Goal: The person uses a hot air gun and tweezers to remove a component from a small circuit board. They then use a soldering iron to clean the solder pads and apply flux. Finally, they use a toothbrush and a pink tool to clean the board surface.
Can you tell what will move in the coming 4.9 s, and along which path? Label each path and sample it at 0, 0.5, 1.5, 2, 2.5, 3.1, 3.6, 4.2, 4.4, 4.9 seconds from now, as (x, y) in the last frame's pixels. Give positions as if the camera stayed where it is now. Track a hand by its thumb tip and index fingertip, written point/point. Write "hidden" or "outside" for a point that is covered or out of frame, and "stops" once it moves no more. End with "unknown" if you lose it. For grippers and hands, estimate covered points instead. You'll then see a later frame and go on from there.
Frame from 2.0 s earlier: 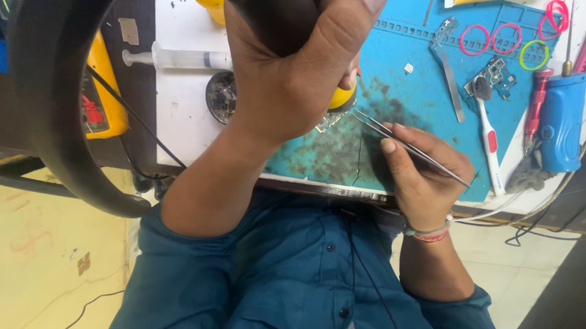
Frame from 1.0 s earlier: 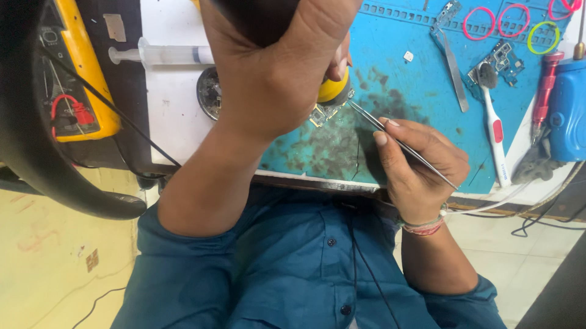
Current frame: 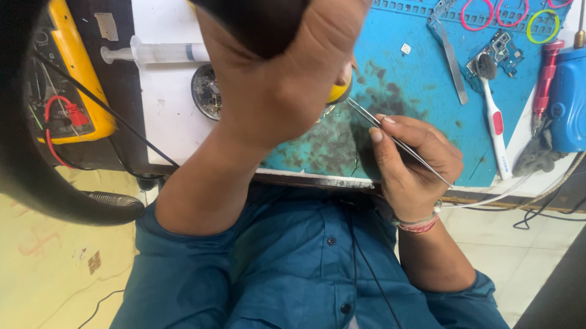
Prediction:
black and yellow hot air gun: (273, 32) (306, 42) (289, 27) (302, 30) (307, 31) (310, 31) (308, 29) (305, 35) (303, 36) (306, 40)
left hand: (362, 10)/(371, 9) (406, 15)/(412, 16) outside/(360, 19) outside/(349, 20) outside/(353, 25) outside/(353, 25) outside/(348, 22) outside/(347, 29) outside/(345, 29) outside/(348, 37)
right hand: (378, 129)/(386, 120) (374, 127)/(381, 119) (377, 124)/(388, 111) (379, 124)/(391, 112) (381, 124)/(393, 114) (380, 126)/(391, 115) (381, 124)/(393, 114) (382, 127)/(394, 115) (383, 127)/(395, 115) (386, 129)/(398, 117)

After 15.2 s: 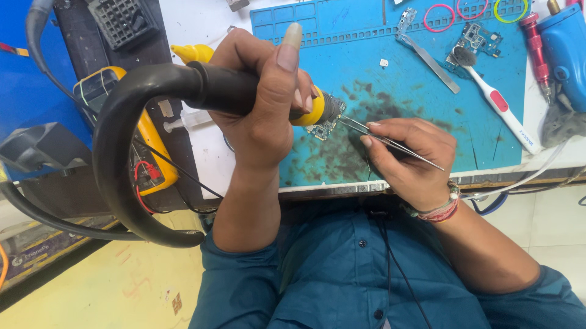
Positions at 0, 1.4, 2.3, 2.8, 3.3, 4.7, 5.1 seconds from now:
black and yellow hot air gun: (248, 94) (237, 99) (46, 161) (61, 167) (64, 158) stops
straight metal tweezers: (392, 143) (393, 140) (403, 151) (403, 148) (397, 144) (399, 138) (398, 139)
left hand: (290, 50)/(279, 82) (276, 57)/(271, 87) (23, 212)/(70, 173) (72, 206)/(109, 183) (247, 188)/(245, 190) (286, 144)/(257, 135) (288, 145)/(261, 138)
right hand: (367, 138)/(374, 126) (370, 137)/(376, 124) (380, 146)/(387, 135) (382, 141)/(386, 131) (374, 138)/(377, 129) (378, 131)/(381, 122) (376, 132)/(379, 122)

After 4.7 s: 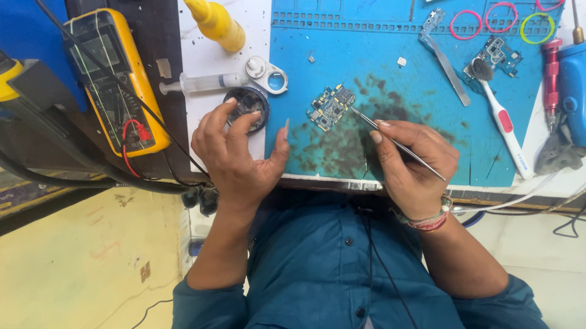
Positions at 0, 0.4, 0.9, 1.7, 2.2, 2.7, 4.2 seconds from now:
black and yellow hot air gun: (27, 101) (27, 101) (27, 101) (49, 120) outside (121, 215) (282, 171)
straight metal tweezers: (397, 143) (396, 145) (405, 138) outside (365, 128) (392, 109) (418, 146)
small circuit board: (331, 107) (331, 107) (331, 107) (331, 107) (331, 125) (349, 115) (355, 117)
left hand: (282, 131)/(254, 117) (284, 132)/(258, 120) (274, 140)/(245, 124) (56, 168)/(93, 142) (8, 249)/(33, 185) (31, 282)/(46, 242) (292, 153)/(293, 169)
right hand: (377, 134)/(383, 125) (375, 135)/(381, 125) (388, 134)/(395, 122) outside (326, 164)/(354, 118) (349, 137)/(382, 95) (399, 134)/(405, 127)

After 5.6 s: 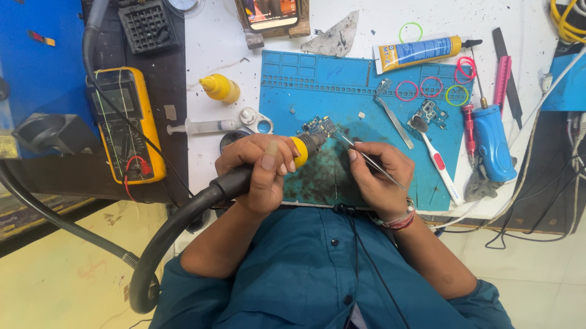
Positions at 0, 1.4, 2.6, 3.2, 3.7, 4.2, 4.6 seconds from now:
black and yellow hot air gun: (264, 164) (263, 164) (262, 165) (264, 165) (266, 166) (263, 160) (268, 126)
left hand: (270, 154)/(271, 166) (268, 152)/(270, 166) (267, 155)/(268, 167) (269, 155)/(269, 168) (272, 152)/(273, 165) (271, 140)/(272, 153) (294, 96)/(286, 116)

